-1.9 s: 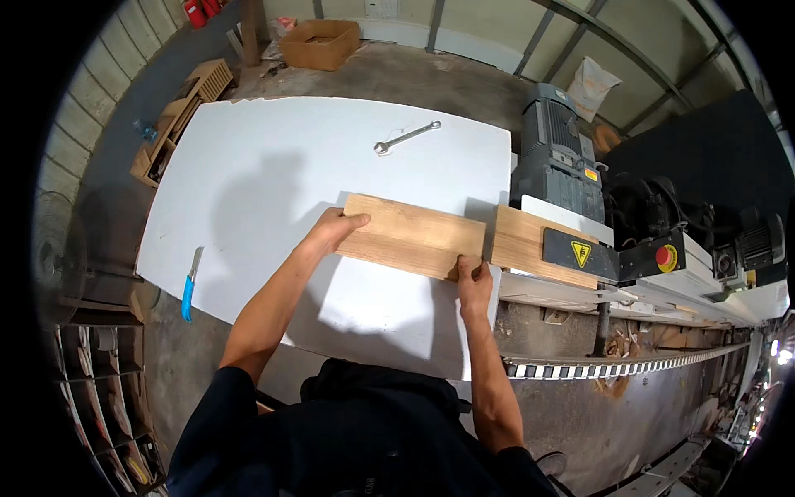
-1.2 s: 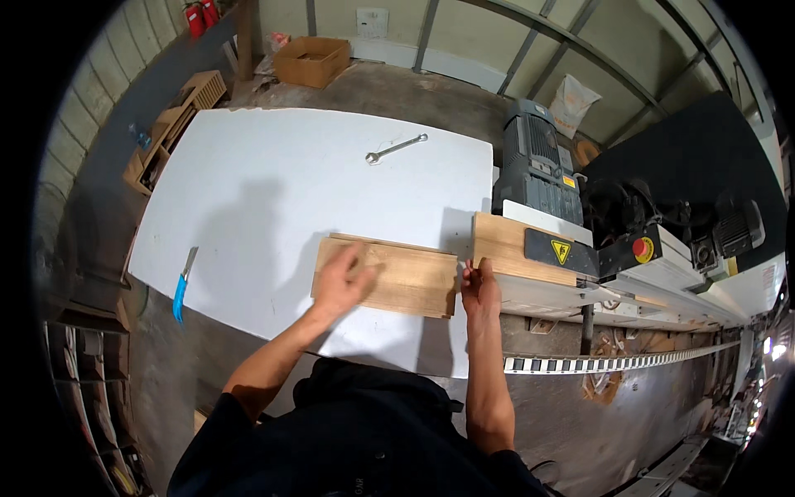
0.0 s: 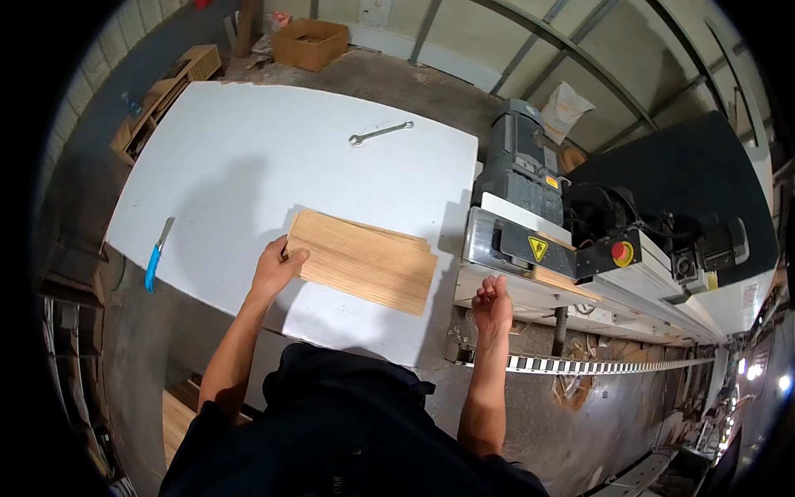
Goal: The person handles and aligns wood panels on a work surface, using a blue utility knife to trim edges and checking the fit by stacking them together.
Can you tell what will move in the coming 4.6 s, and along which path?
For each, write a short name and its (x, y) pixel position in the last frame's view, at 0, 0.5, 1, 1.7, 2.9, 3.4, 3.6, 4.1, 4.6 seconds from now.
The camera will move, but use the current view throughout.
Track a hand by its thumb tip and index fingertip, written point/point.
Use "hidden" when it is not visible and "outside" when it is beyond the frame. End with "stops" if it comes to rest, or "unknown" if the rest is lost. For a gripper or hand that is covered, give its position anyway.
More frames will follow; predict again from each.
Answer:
stack of wood panels: (315, 246) (315, 246) (315, 246) (355, 256) (340, 265) (346, 262) (339, 261) (329, 249) (339, 246)
wood panel: (562, 282) (523, 258) (420, 264) (342, 256) hidden hidden hidden hidden hidden
left hand: (305, 254)/(302, 242) (299, 256)/(298, 241) (386, 297)/(385, 270) (304, 246)/(294, 235) (301, 287)/(279, 230) (302, 297)/(282, 231) (300, 294)/(279, 230) (296, 292)/(281, 232) (287, 293)/(277, 230)
right hand: (501, 275)/(489, 280) (512, 267)/(504, 274) (429, 307)/(427, 299) (435, 285)/(441, 286) (398, 308)/(427, 267) (394, 313)/(429, 267) (397, 312)/(425, 269) (402, 314)/(427, 277) (404, 311)/(437, 267)

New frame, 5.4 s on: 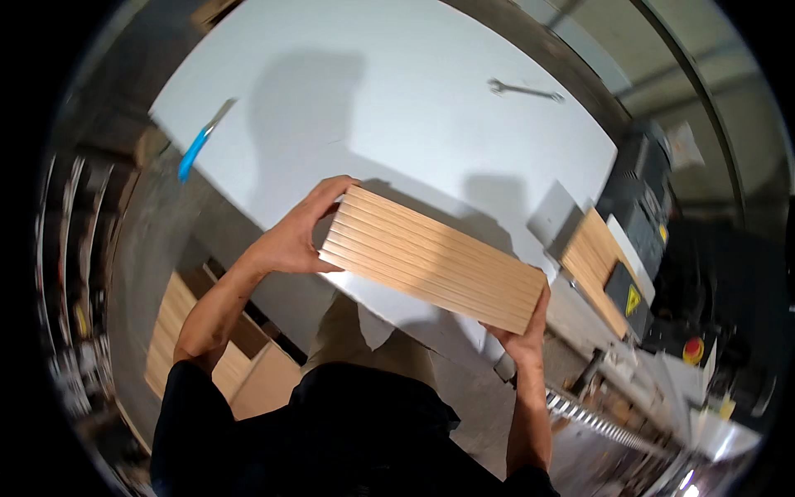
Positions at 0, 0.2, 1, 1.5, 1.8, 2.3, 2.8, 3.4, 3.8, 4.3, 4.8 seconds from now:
stack of wood panels: (432, 258) (407, 279) (338, 422) (310, 457) (292, 463) (262, 449) (252, 423) (249, 417) (244, 416) stops
left hand: (345, 272)/(358, 182) (312, 338)/(288, 254) (340, 488)/(306, 474) outside outside (271, 487)/(271, 477) (259, 456)/(261, 449) (253, 451)/(256, 445) (246, 446)/(250, 442) stops
right hand: (480, 323)/(532, 272) (478, 331)/(520, 262) (346, 438)/(315, 403) (286, 467)/(269, 447) (261, 473)/(255, 460) (234, 459)/(233, 447) (226, 430)/(225, 419) (221, 421)/(228, 415) stops

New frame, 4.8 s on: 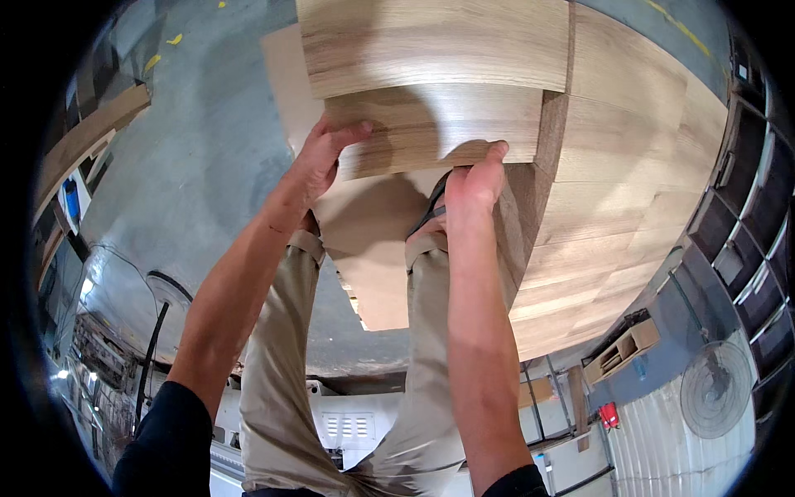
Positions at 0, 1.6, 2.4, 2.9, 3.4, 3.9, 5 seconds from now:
wood panel: hidden (433, 129) (399, 136) (435, 39) (443, 37) (454, 33) (458, 24)
left hand: (369, 124)/(368, 113) (322, 157)/(295, 131) (284, 158)/(284, 131) (315, 48)/(319, 36) (325, 42)/(319, 32) (347, 97)/outside (338, 204)/(330, 129)
right hand: (509, 144)/(488, 139) (480, 141)/(477, 150) (475, 174)/(467, 188) (504, 80)/(492, 95) (505, 83)/(495, 98) (523, 81)/(511, 97) (455, 289)/(452, 291)

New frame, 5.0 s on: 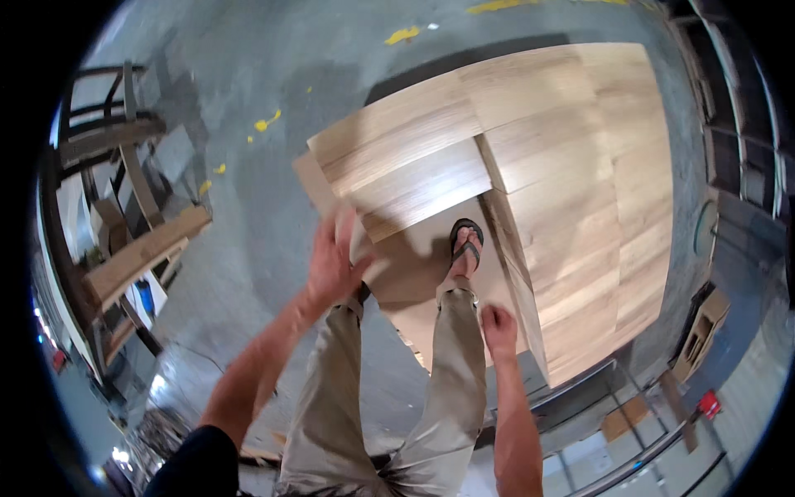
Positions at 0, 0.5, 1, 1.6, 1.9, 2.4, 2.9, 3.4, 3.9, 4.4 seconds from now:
left hand: (370, 258)/(351, 213) (298, 339)/(300, 337) (318, 352)/(316, 359) (463, 468)/(459, 467) (495, 458)/(490, 456) outside outside outside (570, 492)/(571, 489) (564, 493)/(566, 491)
right hand: (483, 309)/(483, 313) (381, 454)/(376, 458) (382, 461)/(379, 457) (408, 489)/(407, 487) outside/(459, 494) outside outside outside outside outside

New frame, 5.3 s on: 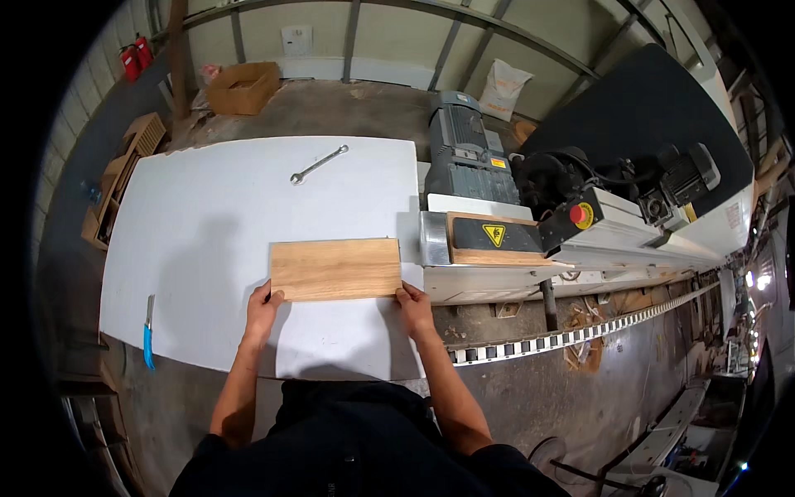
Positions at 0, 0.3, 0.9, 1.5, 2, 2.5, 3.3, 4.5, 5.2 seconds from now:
wood panel: (491, 252) (451, 238) (444, 245) (339, 268) (333, 267) (332, 269) (334, 270) (334, 270) hidden
wood panel: hidden hidden hidden hidden hidden hidden (533, 259) (361, 264) (343, 264)
left hand: (281, 293)/(282, 280) (278, 287)/(271, 270) (391, 275)/(386, 276) (287, 291)/(293, 291) (283, 281)/(284, 283) (278, 281)/(281, 278) (269, 282)/(276, 278) (306, 289)/(310, 283) (287, 274)/(290, 274)
right hand: (398, 289)/(394, 284) (452, 257)/(439, 273) (432, 266)/(425, 271) (414, 280)/(411, 285) (399, 277)/(401, 278) (399, 281)/(400, 280) (499, 268)/(486, 274) (429, 279)/(424, 285) (403, 276)/(405, 274)

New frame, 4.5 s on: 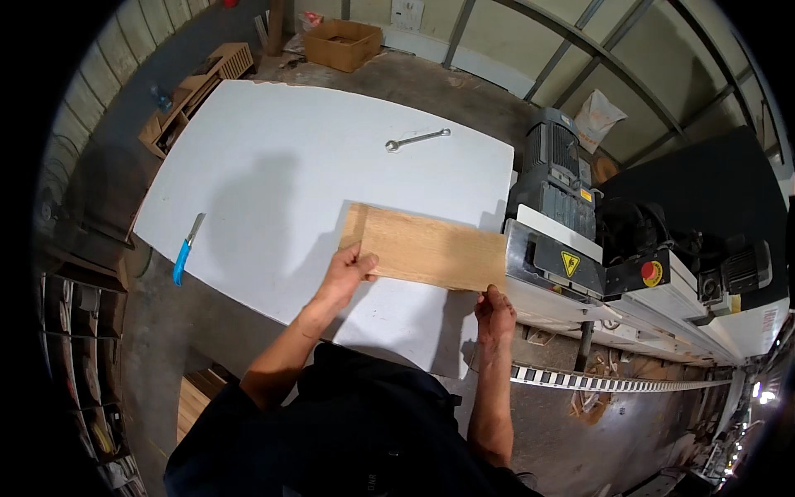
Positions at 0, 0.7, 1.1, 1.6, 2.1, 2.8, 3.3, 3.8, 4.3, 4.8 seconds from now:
wood panel: (432, 250) (414, 243) (413, 243) (407, 243) (407, 243) (410, 241) (413, 243) (405, 218) stops
wood panel: hidden hidden hidden hidden hidden (572, 287) (572, 287) (518, 253) (469, 273) (425, 251)
left hand: (377, 257)/(382, 252) (358, 236)/(360, 236) (355, 236)/(359, 233) (333, 231)/(338, 230) (331, 232)/(335, 233) (334, 231)/(339, 233) (335, 232)/(341, 232) (398, 247)/(399, 229) (414, 273)/(420, 264) (345, 259)/(353, 243)
right hand: (496, 286)/(490, 290) (470, 274)/(470, 273) (470, 275)/(469, 270) (472, 251)/(476, 255) (483, 244)/(476, 251) (477, 239)/(475, 251) (488, 273)/(478, 281) (512, 268)/(499, 268) (488, 296)/(486, 292) (500, 279)/(496, 274)

